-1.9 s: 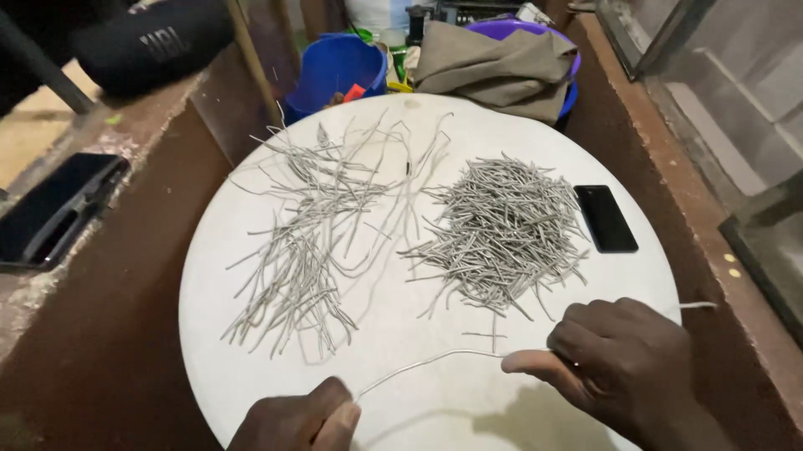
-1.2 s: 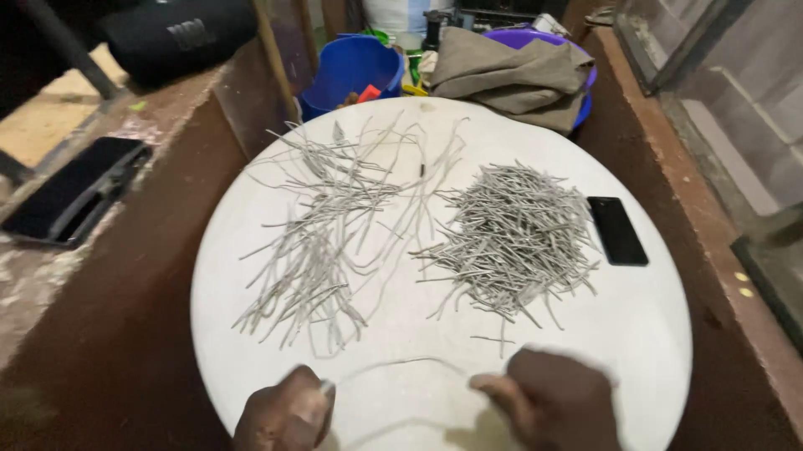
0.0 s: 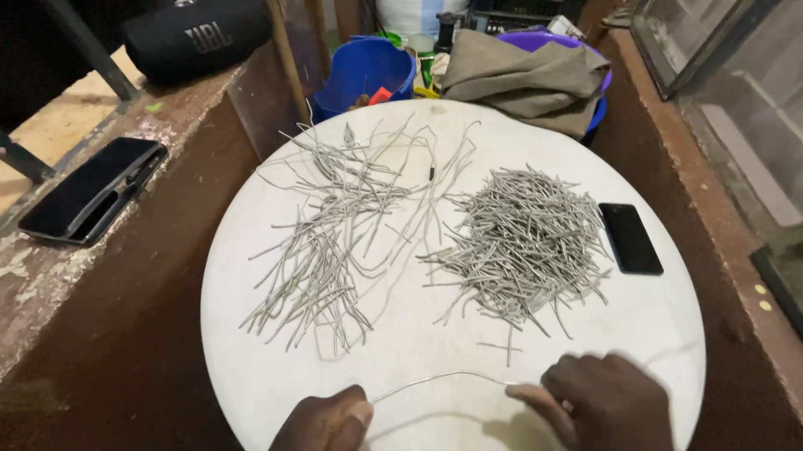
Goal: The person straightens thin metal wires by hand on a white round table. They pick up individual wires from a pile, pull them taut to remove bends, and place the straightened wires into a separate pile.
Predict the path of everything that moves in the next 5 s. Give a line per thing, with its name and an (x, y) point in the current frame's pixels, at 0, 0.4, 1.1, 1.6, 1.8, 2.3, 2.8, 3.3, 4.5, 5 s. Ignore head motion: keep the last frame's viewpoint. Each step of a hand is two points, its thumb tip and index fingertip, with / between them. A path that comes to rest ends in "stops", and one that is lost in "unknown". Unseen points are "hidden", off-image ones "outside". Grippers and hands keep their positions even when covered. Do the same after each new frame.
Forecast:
long thin metal wire: (504, 382) (504, 363) (444, 381) (446, 401) (511, 365) (596, 352) (558, 363) (529, 360) (494, 352) (477, 375)
left hand: (367, 411)/(341, 439) (378, 376)/(364, 406) (310, 382)/(333, 398) (326, 396)/(342, 440) (370, 381)/(363, 414) (485, 333)/(470, 326) (441, 342)/(442, 336) (404, 345)/(398, 358) (390, 381)/(403, 364) (389, 384)/(411, 374)
right hand: (509, 385)/(561, 406) (521, 373)/(561, 399) (500, 365)/(511, 391) (567, 370)/(572, 371) (602, 356)/(593, 339) (566, 349)/(568, 340) (526, 368)/(526, 356) (498, 357)/(500, 343) (461, 372)/(427, 333) (490, 396)/(476, 379)

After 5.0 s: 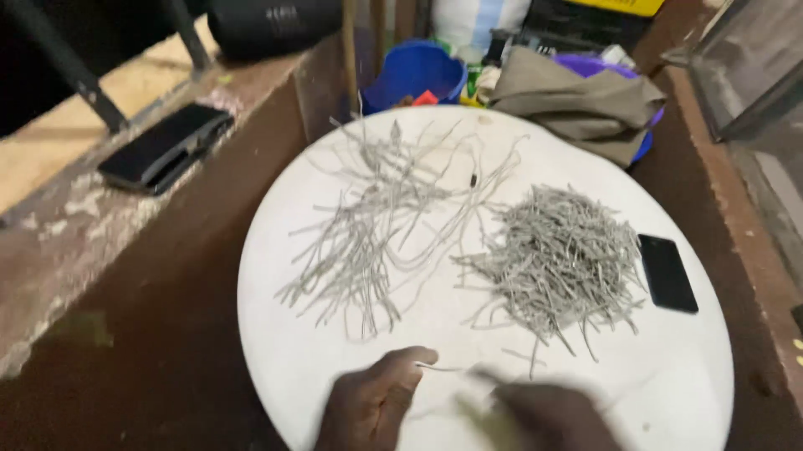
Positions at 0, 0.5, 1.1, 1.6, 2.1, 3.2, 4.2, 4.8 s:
long thin metal wire: (496, 380) (486, 373) (590, 368) (537, 374) (474, 387) (502, 364) (456, 400) (509, 368)
left hand: (415, 376)/(436, 369) (397, 349)/(424, 339) (504, 327)/(492, 307) (477, 361)/(462, 368) (451, 375)/(459, 391) (430, 395)/(422, 396) (431, 386)/(449, 363) (473, 361)/(476, 330)

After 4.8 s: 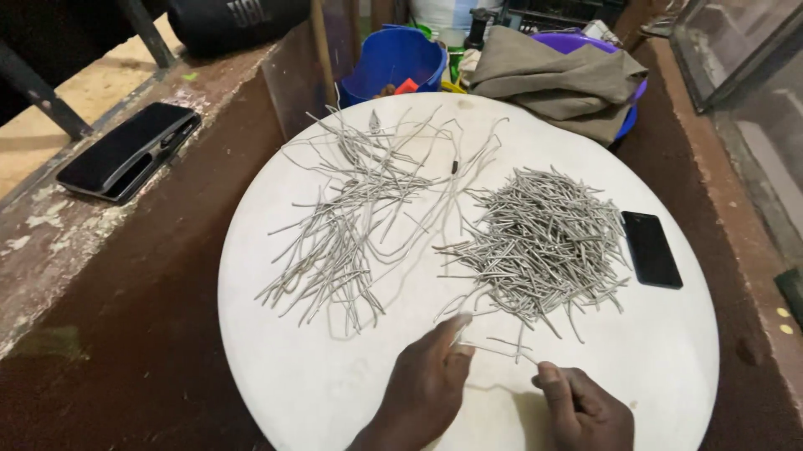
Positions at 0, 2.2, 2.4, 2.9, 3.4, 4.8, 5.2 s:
short thin metal wire: hidden hidden (444, 245) (469, 248) (504, 245) (495, 251) (476, 245)
left hand: (465, 346)/(468, 316) (437, 265)/(437, 262) (416, 249)/(419, 252) (453, 220)/(467, 224) (478, 247)/(496, 232) (476, 255)/(488, 237) (460, 233)/(483, 231)
right hand: (548, 367)/(534, 383) (482, 264)/(483, 281) (468, 249)/(490, 272) (482, 254)/(476, 280) (512, 258)/(514, 273) (509, 258)/(526, 273) (483, 251)/(490, 266)

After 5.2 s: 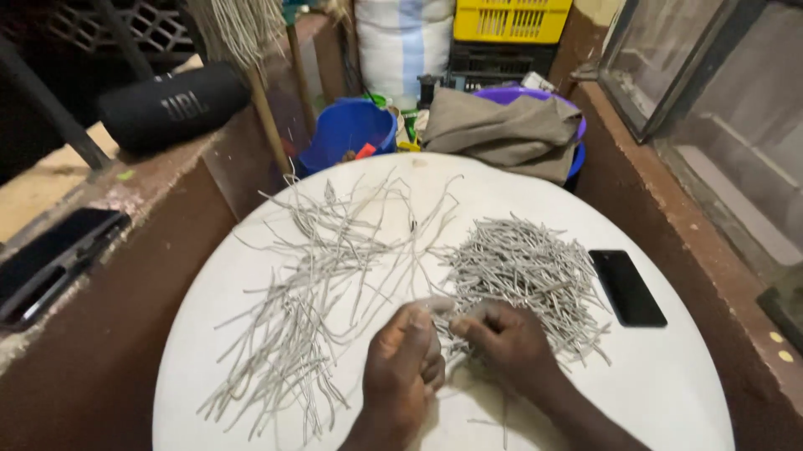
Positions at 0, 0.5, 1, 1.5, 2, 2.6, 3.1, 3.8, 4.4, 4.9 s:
short thin metal wire: (445, 318) (473, 296) (475, 308) (453, 314) (458, 314) (457, 310) (447, 305) (445, 328) (449, 311) (435, 292)
left hand: (423, 312)/(449, 303) (455, 344)/(458, 308) (436, 329)/(451, 312) (412, 308)/(442, 309) (425, 314)/(453, 313) (432, 314)/(449, 309) (403, 304)/(439, 299) (431, 312)/(445, 318) (435, 321)/(444, 305) (442, 325)/(447, 303)
right hand: (456, 322)/(466, 337) (494, 289)/(474, 283) (503, 287)/(497, 300) (474, 314)/(472, 329) (472, 316)/(474, 333) (480, 311)/(461, 318) (475, 317)/(464, 325) (460, 333)/(453, 342) (473, 321)/(450, 311) (469, 322)/(453, 314)

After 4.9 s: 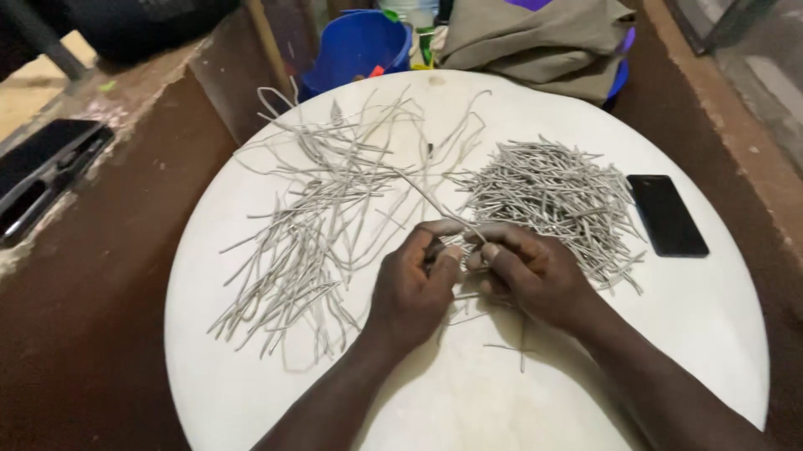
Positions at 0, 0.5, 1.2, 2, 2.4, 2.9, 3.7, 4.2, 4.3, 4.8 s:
short thin metal wire: (449, 215) (479, 248) (445, 230) (453, 215) (464, 238) (473, 256) (476, 252) (469, 243) (463, 238) (484, 237)
left hand: (456, 250)/(463, 226) (468, 265)/(431, 183) (465, 254)/(471, 218) (455, 244)/(465, 230) (457, 241)/(463, 229) (467, 258)/(480, 248) (472, 250)/(477, 249) (465, 256)/(480, 244) (464, 257)/(473, 243) (455, 248)/(461, 229)
right hand: (485, 249)/(468, 240) (495, 235)/(488, 226) (476, 270)/(482, 263) (472, 269)/(456, 262) (469, 275)/(460, 273) (482, 271)/(466, 266) (489, 265)/(471, 263) (481, 274)/(471, 270) (477, 276)/(469, 270) (505, 247)/(493, 225)

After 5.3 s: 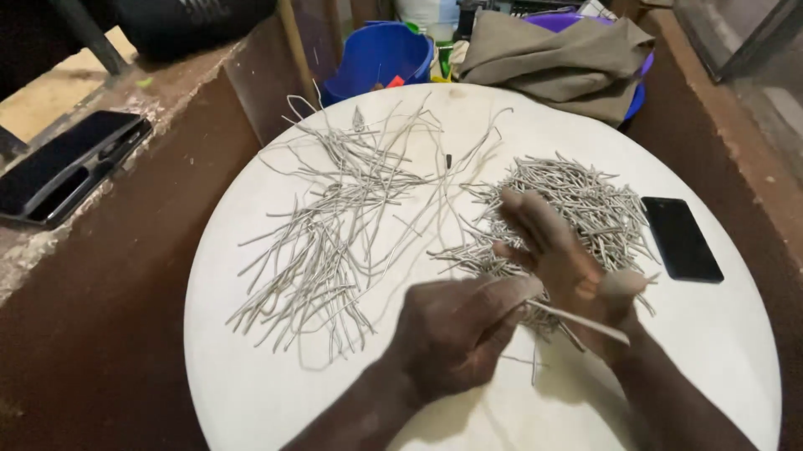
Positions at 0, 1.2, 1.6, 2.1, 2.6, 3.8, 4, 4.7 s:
short thin metal wire: (546, 308) (417, 232) (418, 232) (420, 232) (418, 232) (439, 250) (442, 254) (481, 268)
left hand: (515, 311)/(529, 290) (417, 231)/(435, 225) (420, 233)/(440, 230) (423, 234)/(441, 229) (438, 244)/(460, 237) (435, 242)/(468, 244) (440, 247)/(475, 250) (471, 268)/(494, 263)
right hand: (639, 286)/(529, 200) (681, 241)/(549, 177) (681, 236)/(545, 178) (679, 235)/(540, 178) (693, 237)/(544, 172) (688, 251)/(542, 207) (682, 261)/(537, 204) (527, 367)/(568, 207)

